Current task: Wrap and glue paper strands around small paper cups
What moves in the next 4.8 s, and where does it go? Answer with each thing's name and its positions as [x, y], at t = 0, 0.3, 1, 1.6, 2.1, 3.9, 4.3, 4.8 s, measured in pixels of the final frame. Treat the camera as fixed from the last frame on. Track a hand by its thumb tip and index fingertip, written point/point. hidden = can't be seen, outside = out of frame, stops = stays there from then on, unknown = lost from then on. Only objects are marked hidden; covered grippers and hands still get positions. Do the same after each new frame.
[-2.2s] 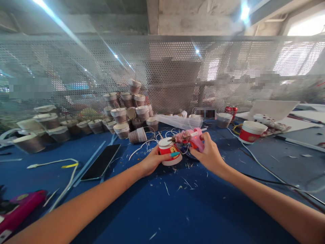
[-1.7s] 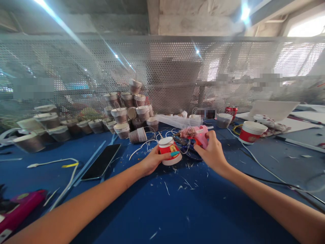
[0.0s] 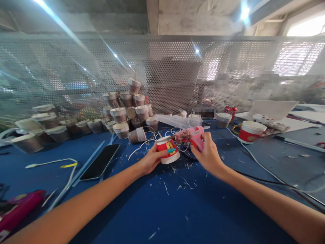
pink hot glue gun: [193, 136] [194, 135] [195, 135] [195, 135] [195, 136] [223, 141] stops

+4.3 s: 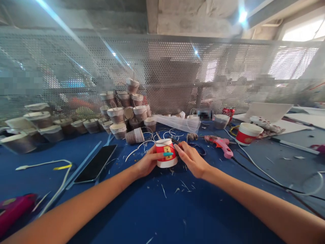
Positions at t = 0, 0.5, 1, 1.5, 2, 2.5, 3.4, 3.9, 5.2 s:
red and white paper cup: [166, 152] [166, 153] [167, 155] [167, 156] [167, 158] [168, 160] [169, 160] [169, 160] [162, 150]
thin paper strand: [174, 144] [176, 143] [178, 141] [181, 140] [179, 142] [179, 144] stops
left hand: [166, 155]/[170, 145] [165, 155]/[170, 146] [170, 161]/[170, 147] [172, 162]/[171, 148] [171, 164]/[172, 151] [170, 167]/[175, 154] [169, 167]/[174, 152] [170, 166]/[174, 152] [167, 156]/[164, 143]
right hand: [178, 150]/[178, 152] [181, 143]/[185, 155] [185, 137]/[187, 149] [187, 135]/[188, 144] [184, 138]/[187, 148] [180, 141]/[183, 149] [180, 142]/[182, 151] [180, 142]/[183, 151] [189, 145]/[191, 146]

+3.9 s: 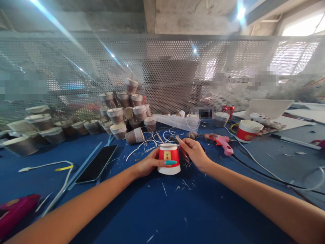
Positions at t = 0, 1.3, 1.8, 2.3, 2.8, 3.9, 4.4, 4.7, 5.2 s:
red and white paper cup: [169, 159] [162, 148] stops
pink hot glue gun: [221, 141] [221, 141] [216, 138] [216, 127] [191, 135] stops
left hand: [170, 164]/[174, 151] [166, 154]/[164, 141] [168, 156]/[165, 141] [167, 156]/[165, 140] [166, 152]/[165, 141] [168, 155]/[167, 142] stops
right hand: [179, 140]/[182, 149] [189, 144]/[191, 144] [217, 144]/[226, 139] [214, 133]/[219, 134] [191, 143]/[196, 146] stops

